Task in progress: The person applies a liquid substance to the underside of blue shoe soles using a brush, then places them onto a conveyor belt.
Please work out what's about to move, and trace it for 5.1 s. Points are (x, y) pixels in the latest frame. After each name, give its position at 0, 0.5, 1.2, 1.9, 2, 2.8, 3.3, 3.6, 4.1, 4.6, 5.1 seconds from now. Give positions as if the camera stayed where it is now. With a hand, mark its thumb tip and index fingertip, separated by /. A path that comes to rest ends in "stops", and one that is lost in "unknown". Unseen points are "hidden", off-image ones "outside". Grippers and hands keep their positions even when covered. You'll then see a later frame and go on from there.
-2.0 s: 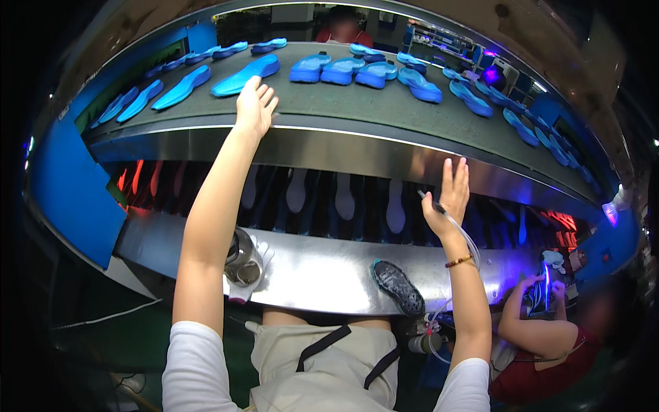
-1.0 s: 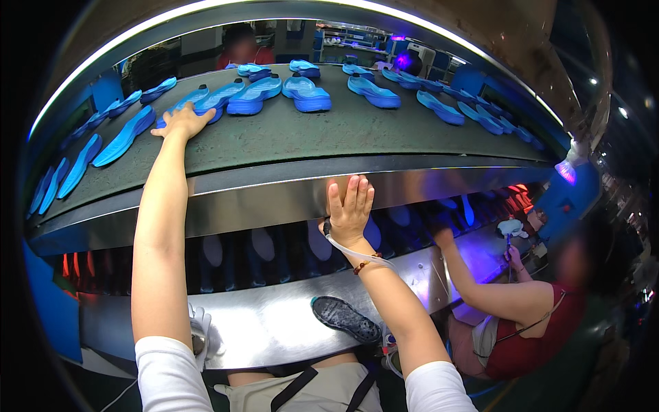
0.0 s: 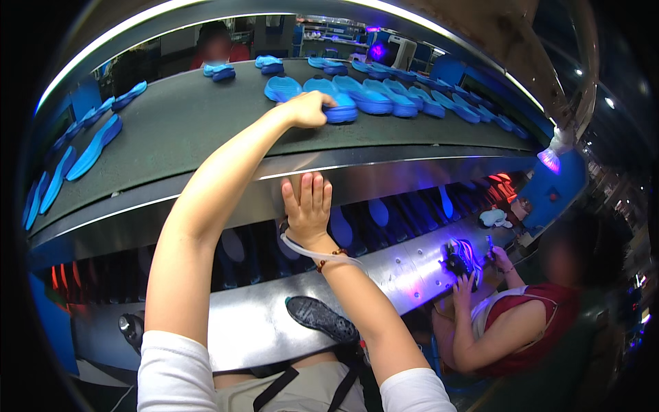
black-handled glue brush with tube: (284, 228) (293, 234) (314, 334) (271, 339) (256, 364) (266, 378) (288, 410) (293, 410) (277, 385) (281, 397) (301, 409)
blue shoe sole: (285, 92) (227, 129) (241, 356) (261, 365) (258, 360) (243, 368) (203, 354) (193, 350) (198, 337) (263, 361) (260, 387)
left hand: (315, 118)/(329, 105) (239, 156)/(222, 143) (224, 352)/(254, 346) (220, 355)/(269, 349) (216, 351)/(258, 340) (194, 352)/(240, 342) (160, 358)/(210, 338) (149, 354)/(197, 332) (154, 346)/(206, 322) (223, 373)/(252, 358) (229, 381)/(256, 376)
right hand: (292, 196)/(286, 180) (294, 224)/(291, 185) (311, 335)/(304, 326) (261, 343)/(257, 334) (247, 365)/(243, 355) (261, 392)/(251, 382) outside outside/(273, 408) (282, 389)/(271, 379) (279, 408)/(265, 399) outside

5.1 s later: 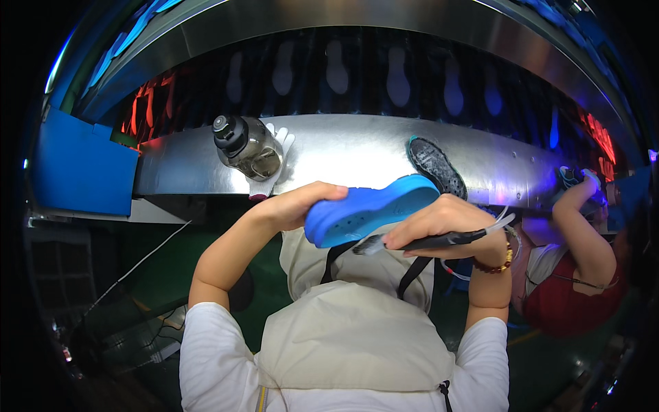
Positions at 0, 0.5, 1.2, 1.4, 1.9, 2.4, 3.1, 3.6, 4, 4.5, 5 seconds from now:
black-handled glue brush with tube: (422, 242) (419, 200) (395, 210) (402, 240) (406, 224) (393, 208) (397, 242) (394, 242) (399, 262) (426, 222) (429, 222)
blue shoe sole: (373, 209) (357, 190) (348, 181) (335, 181) (330, 168) (361, 133) (362, 116) (396, 163) (385, 202) (373, 200) (365, 200)
left hand: (346, 188)/(366, 198) (313, 165)/(340, 178) (306, 148)/(364, 151) (289, 147)/(346, 143) (272, 136)/(338, 126) (308, 147)/(357, 131) (303, 133)/(346, 120) (345, 146)/(378, 153) (364, 174)/(380, 186) (351, 180)/(365, 191) (344, 180)/(354, 187)
right hand: (410, 255)/(397, 241) (412, 215)/(404, 200) (377, 209)/(376, 201) (383, 243)/(380, 234) (394, 233)/(389, 220) (394, 213)/(388, 198) (384, 241)/(382, 226) (389, 252)/(380, 241) (397, 259)/(382, 254) (414, 240)/(404, 228) (416, 230)/(408, 217)

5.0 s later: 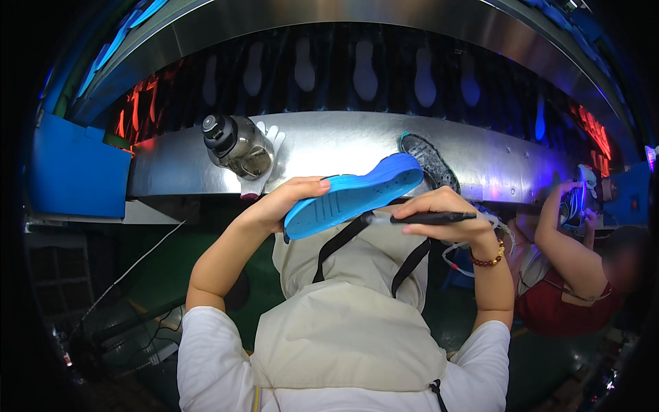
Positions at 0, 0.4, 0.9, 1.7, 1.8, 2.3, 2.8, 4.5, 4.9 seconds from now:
black-handled glue brush with tube: (418, 218) (390, 181) (379, 168) (377, 163) (379, 164) (409, 154) (371, 176) (451, 167) (454, 177)
blue shoe sole: (353, 197) (373, 167) (368, 164) (360, 163) (360, 162) (350, 165) (350, 168) outside outside
left hand: (331, 178)/(342, 184) (354, 169)/(364, 177) (348, 162)/(362, 171) (346, 163)/(358, 170) (347, 163)/(358, 165) (326, 155)/(349, 161) (333, 157)/(353, 160) (172, 20)/outside outside
right hand: (405, 227)/(397, 213) (354, 183)/(358, 192) (355, 158)/(358, 175) (360, 150)/(361, 171) (366, 147)/(367, 168) (403, 141)/(397, 148) (362, 176)/(369, 159) (473, 178)/(459, 163) (457, 181)/(458, 169)

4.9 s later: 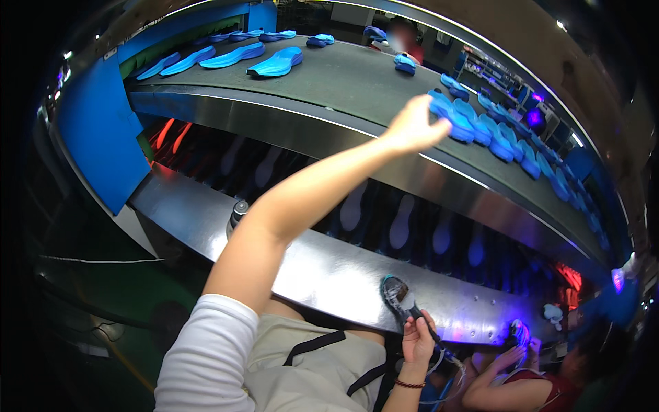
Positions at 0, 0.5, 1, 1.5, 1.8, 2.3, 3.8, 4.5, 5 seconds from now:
black-handled glue brush with tube: (417, 316) (416, 322) (430, 322) (392, 309) (389, 293) (355, 344) (385, 337) (371, 347) (384, 349)
blue shoe sole: (452, 116) (441, 111) (419, 163) (348, 306) (350, 310) (328, 294) (327, 266) (379, 272) (372, 315)
left hand: (446, 121)/(429, 92) (462, 145)/(451, 122) (376, 190)/(385, 174) (318, 273)/(366, 296) (323, 280)/(369, 299) (302, 266)/(343, 282) (268, 243)/(344, 248) (330, 280)/(363, 278) (343, 297)/(361, 307)
right hand: (419, 319)/(422, 310) (418, 326)/(422, 315) (435, 328)/(439, 317) (395, 311)/(394, 301) (387, 291)/(388, 283) (347, 343)/(346, 333) (372, 350)/(373, 338) (366, 355)/(364, 342) (372, 362)/(368, 351)

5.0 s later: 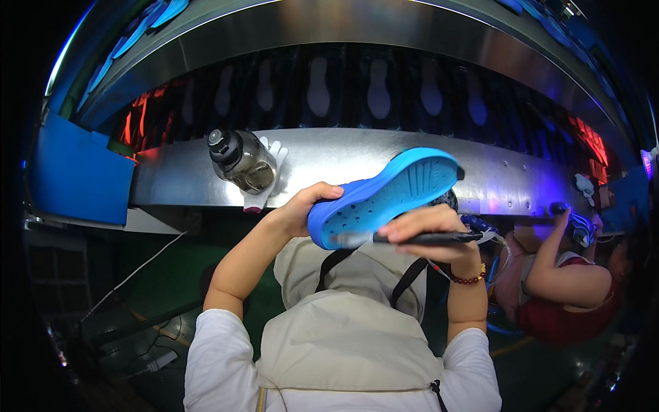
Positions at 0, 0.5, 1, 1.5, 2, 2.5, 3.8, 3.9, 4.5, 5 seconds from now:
black-handled glue brush with tube: (406, 239) (409, 249) (419, 240) (374, 247) (384, 255) (390, 226) (388, 236) (384, 273) (403, 261) (410, 233)
blue shoe sole: (383, 198) (363, 211) (334, 180) (334, 186) (323, 181) (318, 159) (363, 132) (365, 141) (377, 220) (366, 203)
left hand: (341, 185)/(372, 193) (333, 189)/(353, 202) (279, 152)/(320, 154) (294, 156)/(351, 157) (274, 146)/(338, 136) (264, 136)/(328, 124) (310, 147)/(352, 139) (316, 148)/(362, 144) (357, 198)/(369, 212) (338, 187)/(361, 194)
right hand: (396, 257)/(386, 245) (403, 257)/(393, 249) (415, 248)/(410, 233) (366, 242)/(362, 235) (374, 252)/(369, 238) (395, 235)/(389, 219) (377, 251)/(372, 238) (371, 278)/(363, 270) (401, 265)/(387, 256) (403, 246)/(390, 232)

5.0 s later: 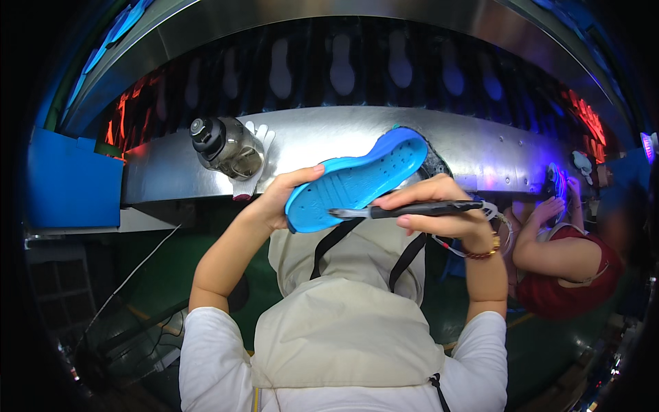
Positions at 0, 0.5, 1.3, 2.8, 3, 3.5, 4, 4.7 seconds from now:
black-handled glue brush with tube: (404, 210) (421, 155) (416, 186) (441, 194) (448, 186) (431, 179) (391, 146) (386, 194)
blue shoe sole: (356, 180) (352, 159) outside stops
blue shoe sole: hidden hidden outside outside outside (348, 162) (365, 179) (354, 182)
left hand: (326, 165)/(350, 171) (313, 152)/(348, 155) (137, 12)/outside outside outside (328, 144)/(366, 156) (324, 153)/(376, 153) (303, 149)/(365, 147)
right hand: (397, 223)/(382, 209) (412, 150)/(408, 138) (417, 185)/(406, 176) (437, 194)/(434, 181) (447, 189)/(444, 176) (432, 180)/(428, 168) (379, 148)/(379, 139) (372, 202)/(368, 188)

